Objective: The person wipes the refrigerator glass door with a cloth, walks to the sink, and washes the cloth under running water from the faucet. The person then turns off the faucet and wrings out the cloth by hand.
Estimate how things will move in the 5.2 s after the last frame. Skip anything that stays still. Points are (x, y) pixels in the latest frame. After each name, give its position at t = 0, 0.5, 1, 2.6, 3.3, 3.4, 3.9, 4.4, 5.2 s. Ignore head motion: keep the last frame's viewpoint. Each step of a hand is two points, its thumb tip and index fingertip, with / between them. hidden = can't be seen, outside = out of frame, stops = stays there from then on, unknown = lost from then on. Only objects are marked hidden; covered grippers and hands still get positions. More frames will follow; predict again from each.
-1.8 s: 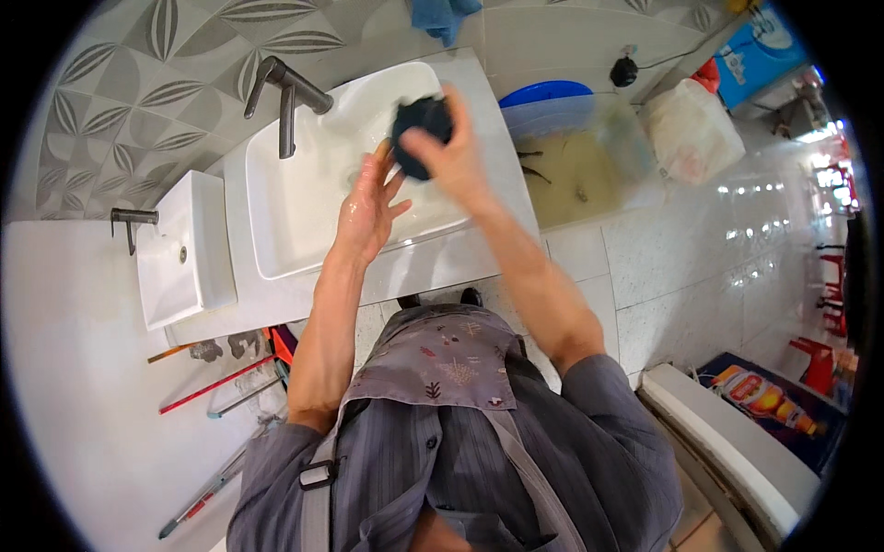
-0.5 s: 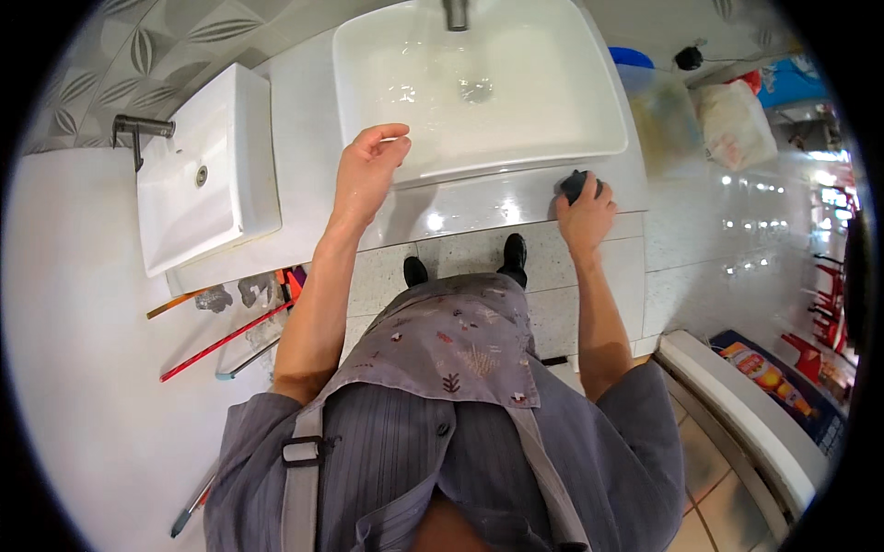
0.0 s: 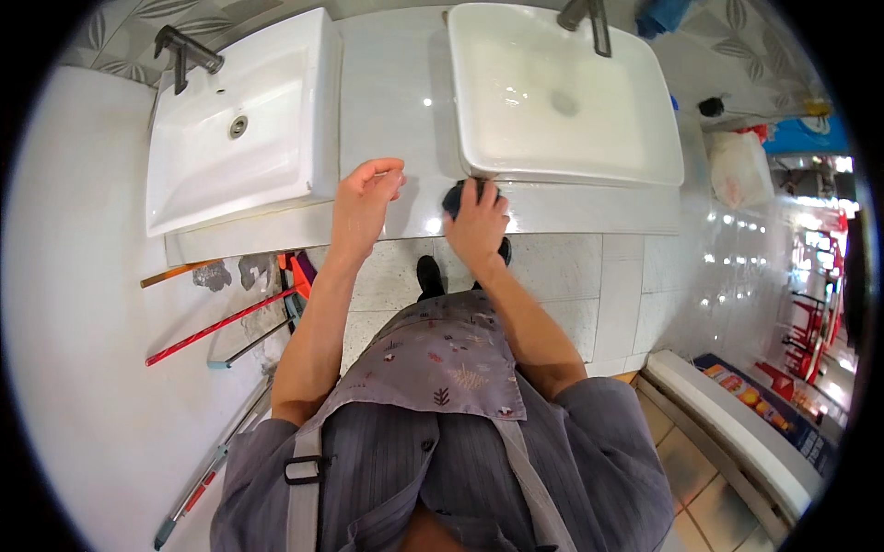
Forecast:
dark grey-green cleaning cloth: (466, 197) (407, 199) (444, 167) (500, 150) (503, 146) (502, 146) (550, 118) (710, 192) (732, 343)
left hand: (398, 173)/(401, 166) (349, 199)/(354, 190) (422, 140)/(447, 139) (478, 126)/(498, 125) (477, 129)/(498, 124) (481, 124)/(499, 117) (528, 94)/(533, 82) (671, 183)/(669, 178) (755, 333)/(759, 330)
right hand: (452, 215)/(475, 181) (418, 221)/(408, 196) (524, 153)/(526, 123) (558, 109)/(563, 103) (599, 116)/(602, 110) (579, 121)/(585, 109) (576, 121)/(569, 109) (757, 178)/(753, 165) (766, 365)/(764, 358)

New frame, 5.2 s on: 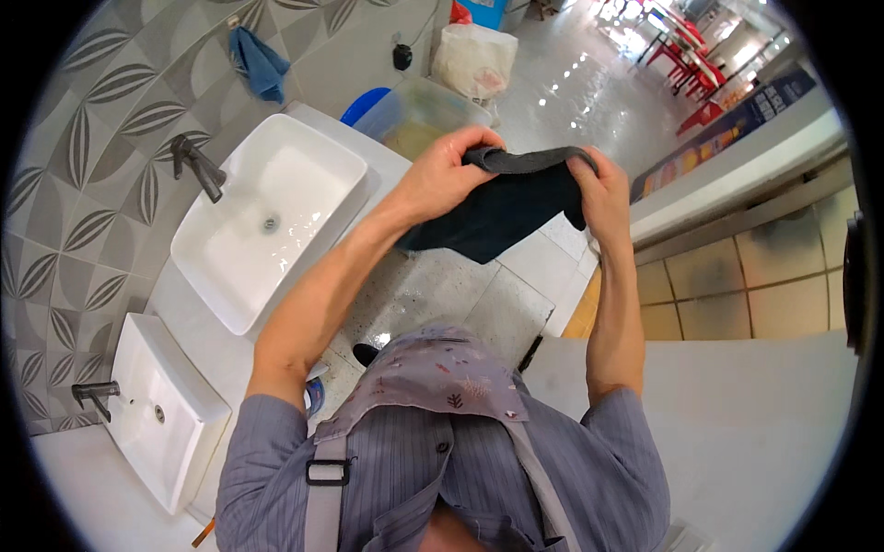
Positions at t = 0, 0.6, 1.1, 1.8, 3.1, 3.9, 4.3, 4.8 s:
dark grey-green cleaning cloth: (500, 204) (552, 223) (557, 253) (477, 245) (502, 206) (452, 154) (379, 214) (466, 225)
left hand: (497, 171)/(503, 159) (535, 181)/(518, 169) (476, 223)/(458, 216) (492, 218)/(493, 227) (499, 186)/(494, 192) (409, 228)/(443, 247) (352, 199)/(395, 192) (454, 218)/(474, 203)
right hand: (568, 158)/(563, 156) (611, 233)/(605, 233) (642, 225)/(626, 226) (478, 258)/(482, 242) (525, 188)/(526, 175) (502, 27)/(494, 18) (404, 233)/(388, 225) (499, 197)/(445, 196)

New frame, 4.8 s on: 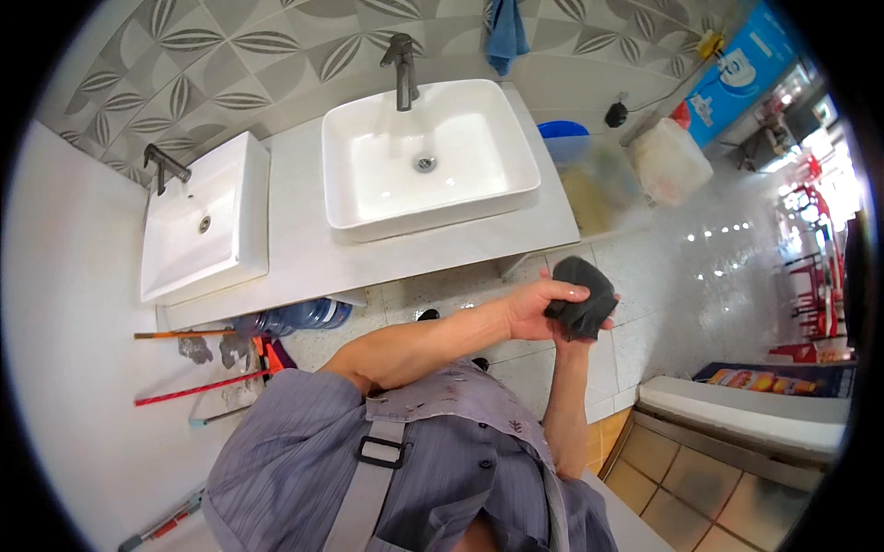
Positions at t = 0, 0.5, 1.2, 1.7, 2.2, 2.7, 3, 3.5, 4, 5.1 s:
dark grey-green cleaning cloth: (581, 297) (540, 247) (448, 162) (479, 150) (463, 144) (459, 129) (454, 150) (433, 122) (419, 101) (446, 80)
left hand: (583, 286)/(604, 286) (525, 251)/(543, 252) (444, 157)/(446, 162) (460, 148)/(479, 169) (475, 151)/(456, 134) (462, 130)/(466, 143) (449, 166)/(439, 143) (430, 110)/(439, 133) (432, 113)/(438, 102) (425, 86)/(425, 69)
right hand: (620, 295)/(581, 259) (598, 222)/(560, 199) (445, 121)/(456, 110) (488, 105)/(471, 102) (461, 125)/(461, 107) (461, 97)/(455, 93) (443, 110)/(452, 118) (453, 119)/(434, 73) (453, 77)/(445, 69) (445, 99)/(447, 94)

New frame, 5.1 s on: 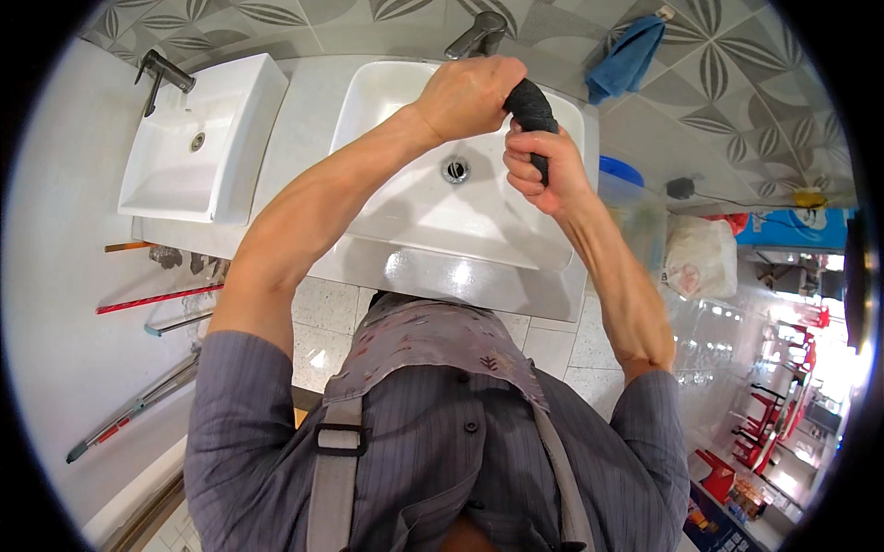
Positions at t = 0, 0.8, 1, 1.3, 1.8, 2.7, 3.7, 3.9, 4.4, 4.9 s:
dark grey-green cleaning cloth: (529, 108) (474, 141) (479, 166) (494, 124) (473, 152) (366, 119) (304, 167) (298, 174) (257, 179) (255, 177)
left hand: (498, 96)/(510, 77) (476, 153)/(476, 158) (494, 176)/(499, 178) (485, 161)/(491, 138) (447, 149)/(454, 128) (349, 137)/(340, 129) (328, 164)/(326, 169) (323, 171)/(321, 176) (285, 175)/(281, 183) (293, 187)/(285, 197)
right hand: (515, 139)/(521, 132) (539, 162)/(553, 97) (509, 158)/(464, 143) (523, 116)/(511, 100) (458, 175)/(466, 162) (505, 110)/(507, 96) (501, 121)/(470, 140) (493, 100)/(461, 109) (494, 118)/(465, 124) (405, 177)/(409, 163)

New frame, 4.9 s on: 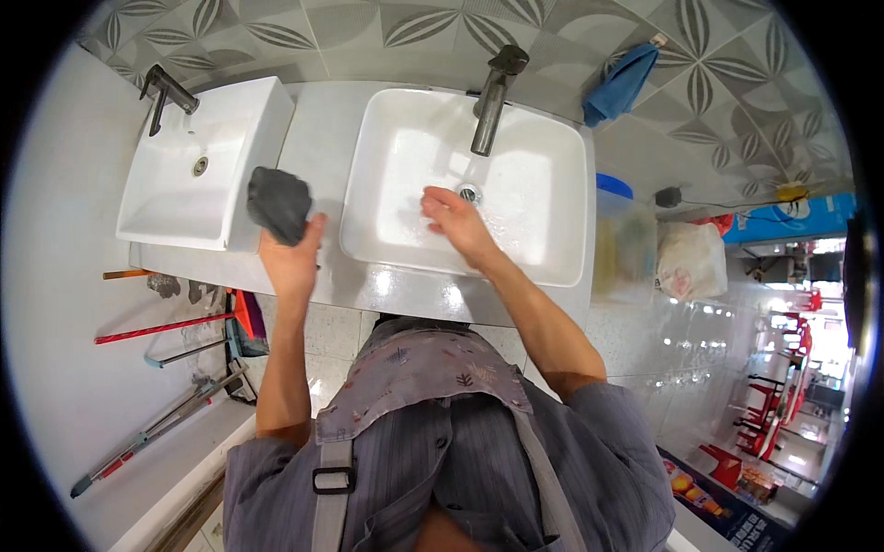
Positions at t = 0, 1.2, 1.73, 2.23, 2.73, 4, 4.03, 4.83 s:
dark grey-green cleaning cloth: (279, 204) (588, 315) (588, 312) (581, 309) (590, 313) (409, 255) (406, 257) (317, 269)
left hand: (318, 215)/(309, 225) (454, 146)/(476, 156) (433, 210)/(420, 201) (448, 133)/(465, 151) (448, 80)/(481, 40) (396, 240)/(425, 235) (392, 241)/(421, 234) (313, 263)/(349, 258)
right hand: (425, 205)/(425, 191) (614, 316)/(605, 296) (610, 308)/(605, 293) (604, 307)/(603, 292) (605, 311)/(611, 298) (426, 297)/(419, 252) (425, 297)/(417, 253) (310, 303)/(316, 247)

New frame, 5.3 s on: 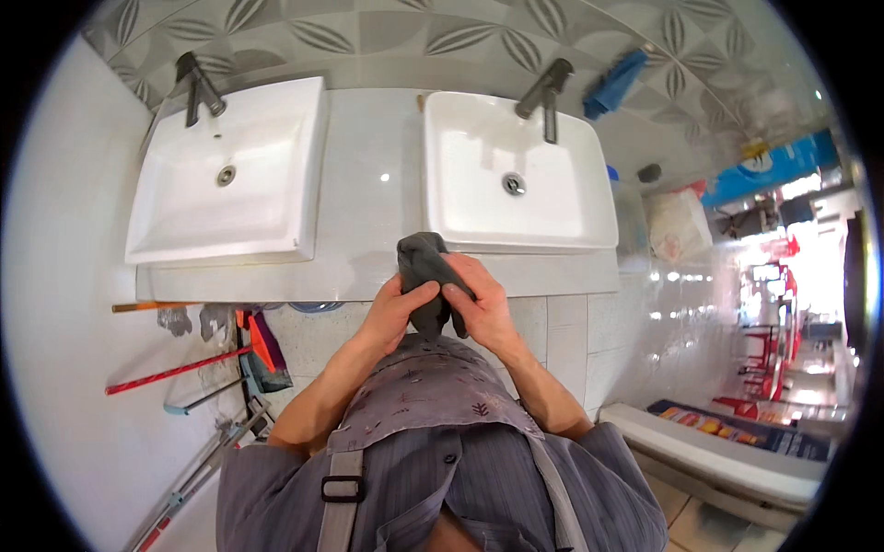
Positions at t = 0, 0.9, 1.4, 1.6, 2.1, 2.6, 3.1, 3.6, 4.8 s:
dark grey-green cleaning cloth: (430, 280) (621, 380) (651, 381) (663, 374) (683, 365) (683, 389) (696, 374) (700, 391) (751, 297)
left hand: (430, 281)/(436, 272) (606, 366)/(608, 367) (634, 382)/(644, 390) (648, 371)/(653, 378) (688, 354)/(694, 354) (693, 369)/(698, 365) (698, 395)/(701, 391) (704, 420)/(709, 421) (756, 310)/(756, 304)
right hand: (453, 288)/(452, 257) (613, 395)/(621, 377) (664, 387)/(659, 375) (680, 380)/(676, 370) (686, 371)/(682, 364) (692, 408)/(686, 405) (685, 403)/(682, 393) (698, 393)/(696, 383) (751, 315)/(753, 313)

